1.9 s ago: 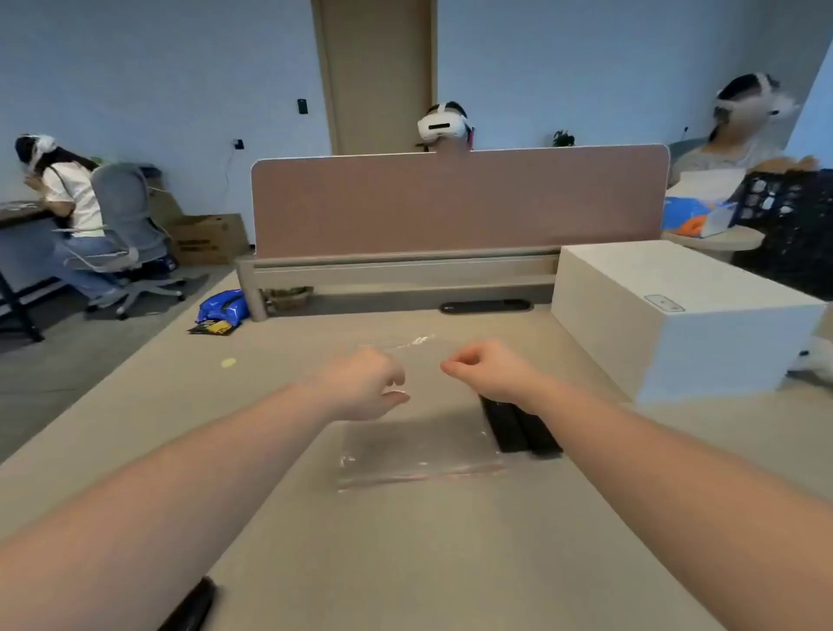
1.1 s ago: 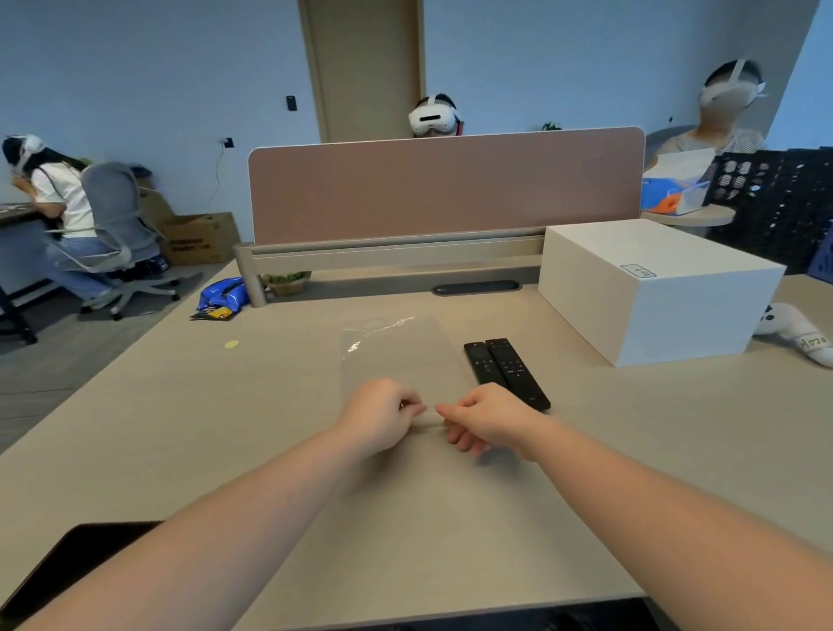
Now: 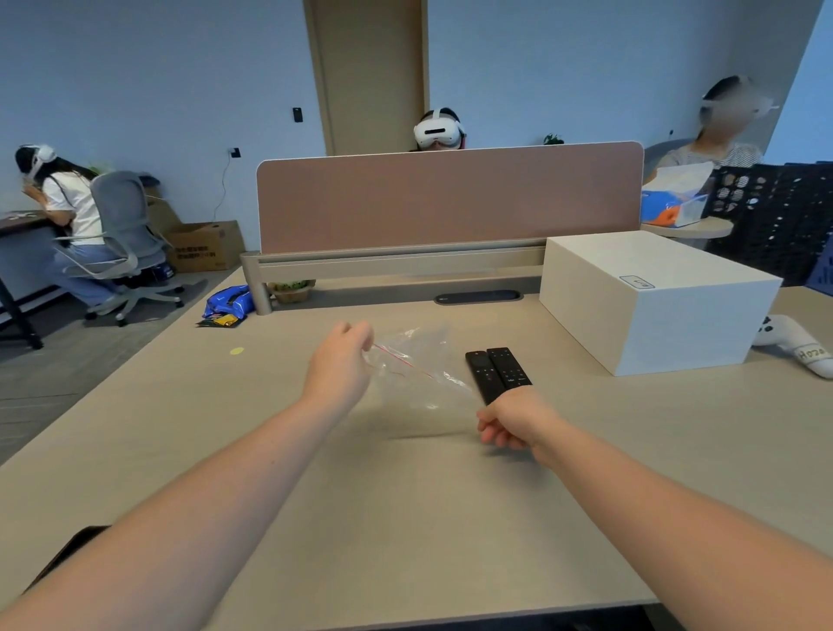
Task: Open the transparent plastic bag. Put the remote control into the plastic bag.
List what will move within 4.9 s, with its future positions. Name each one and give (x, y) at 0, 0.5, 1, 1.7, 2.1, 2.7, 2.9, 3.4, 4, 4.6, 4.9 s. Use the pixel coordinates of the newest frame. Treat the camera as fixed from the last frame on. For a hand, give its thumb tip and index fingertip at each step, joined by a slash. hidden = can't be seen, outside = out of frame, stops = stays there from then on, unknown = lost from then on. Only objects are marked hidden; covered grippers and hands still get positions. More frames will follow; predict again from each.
transparent plastic zip bag: (416, 384) (426, 388) (412, 386) (450, 380) (469, 362) (445, 356) (446, 361) (451, 375) (456, 379) (455, 372) (443, 366)
shorter black remote control: (484, 376) (484, 376) (487, 376) (512, 364) (503, 385) (454, 390) (434, 375) (424, 365) stops
longer black remote control: (509, 368) (509, 368) (509, 368) (509, 368) (509, 368) (509, 368) (509, 368) (525, 367) (549, 343) (547, 384) (509, 376)
left hand: (350, 353)/(367, 344) (389, 382)/(413, 354) (382, 405)/(396, 369) (411, 373)/(419, 332) (424, 370)/(441, 325) (432, 389)/(449, 352) (435, 397)/(451, 359) (429, 394)/(449, 353) (448, 404)/(462, 348) (464, 415)/(475, 347) (450, 414)/(465, 353)
right hand: (482, 419)/(484, 430) (498, 402)/(511, 405) (487, 401)/(513, 399) (515, 371)/(522, 371) (499, 389)/(516, 389) (444, 407)/(460, 396) (456, 414)/(446, 415) (529, 393)/(540, 375) (550, 364)/(550, 371) (544, 393)/(550, 403) (507, 394)/(520, 393)

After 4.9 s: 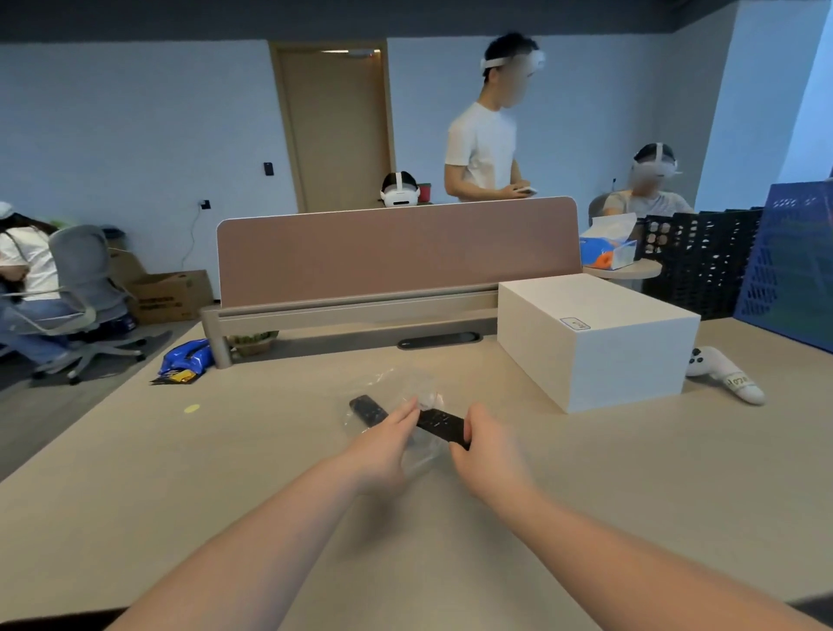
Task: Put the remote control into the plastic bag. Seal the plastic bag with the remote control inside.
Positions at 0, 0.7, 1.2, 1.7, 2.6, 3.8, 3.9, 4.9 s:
transparent plastic zip bag: (393, 416) (395, 411) (398, 415) (402, 425) (406, 419) (404, 425) (403, 425) (417, 429)
longer black remote control: (444, 425) (412, 412) (395, 401) (407, 413) stops
left hand: (404, 464)/(419, 400) (394, 460)/(435, 402) (387, 464)/(427, 407) (424, 524)/(416, 484) (356, 464)/(356, 461) (358, 474)/(357, 488) (357, 473)/(356, 486) (378, 482)/(374, 499)
right hand: (457, 439)/(467, 439) (437, 435)/(446, 434) (440, 451)/(430, 464) (482, 433)/(465, 431) (474, 431)/(457, 400) (379, 485)/(390, 496) (380, 489)/(390, 497) (522, 466)/(503, 453)

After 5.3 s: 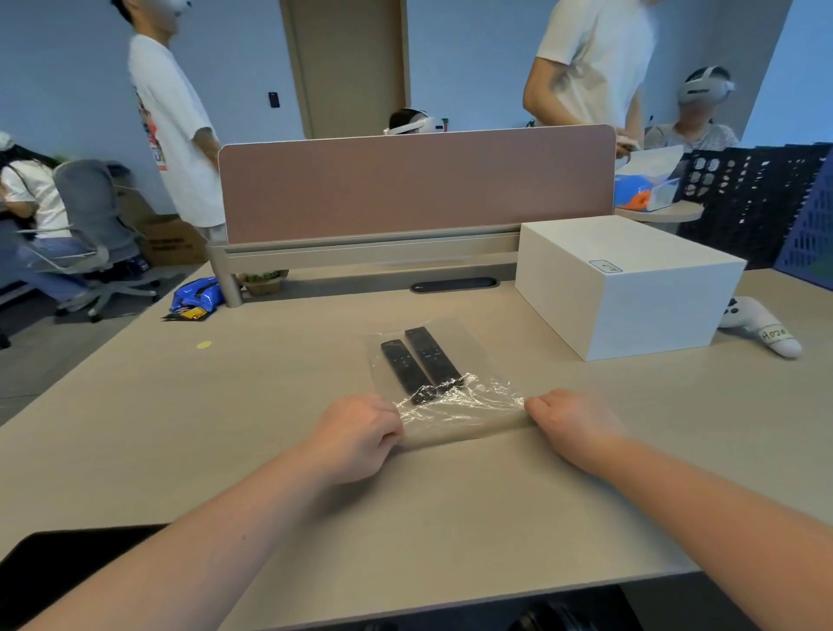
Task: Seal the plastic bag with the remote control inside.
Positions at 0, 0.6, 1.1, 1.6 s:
transparent plastic zip bag: (439, 380) (444, 387) (456, 364) (493, 325)
shorter black remote control: (407, 371) (407, 371) (437, 346) (481, 308)
longer black remote control: (433, 359) (433, 359) (460, 338) (500, 301)
left hand: (395, 431)/(391, 446) (407, 392)/(393, 360) (447, 382)/(430, 361) (489, 340)/(474, 329)
right hand: (552, 413)/(536, 405) (532, 390)/(510, 374) (495, 388)/(492, 372) (532, 349)/(540, 351)

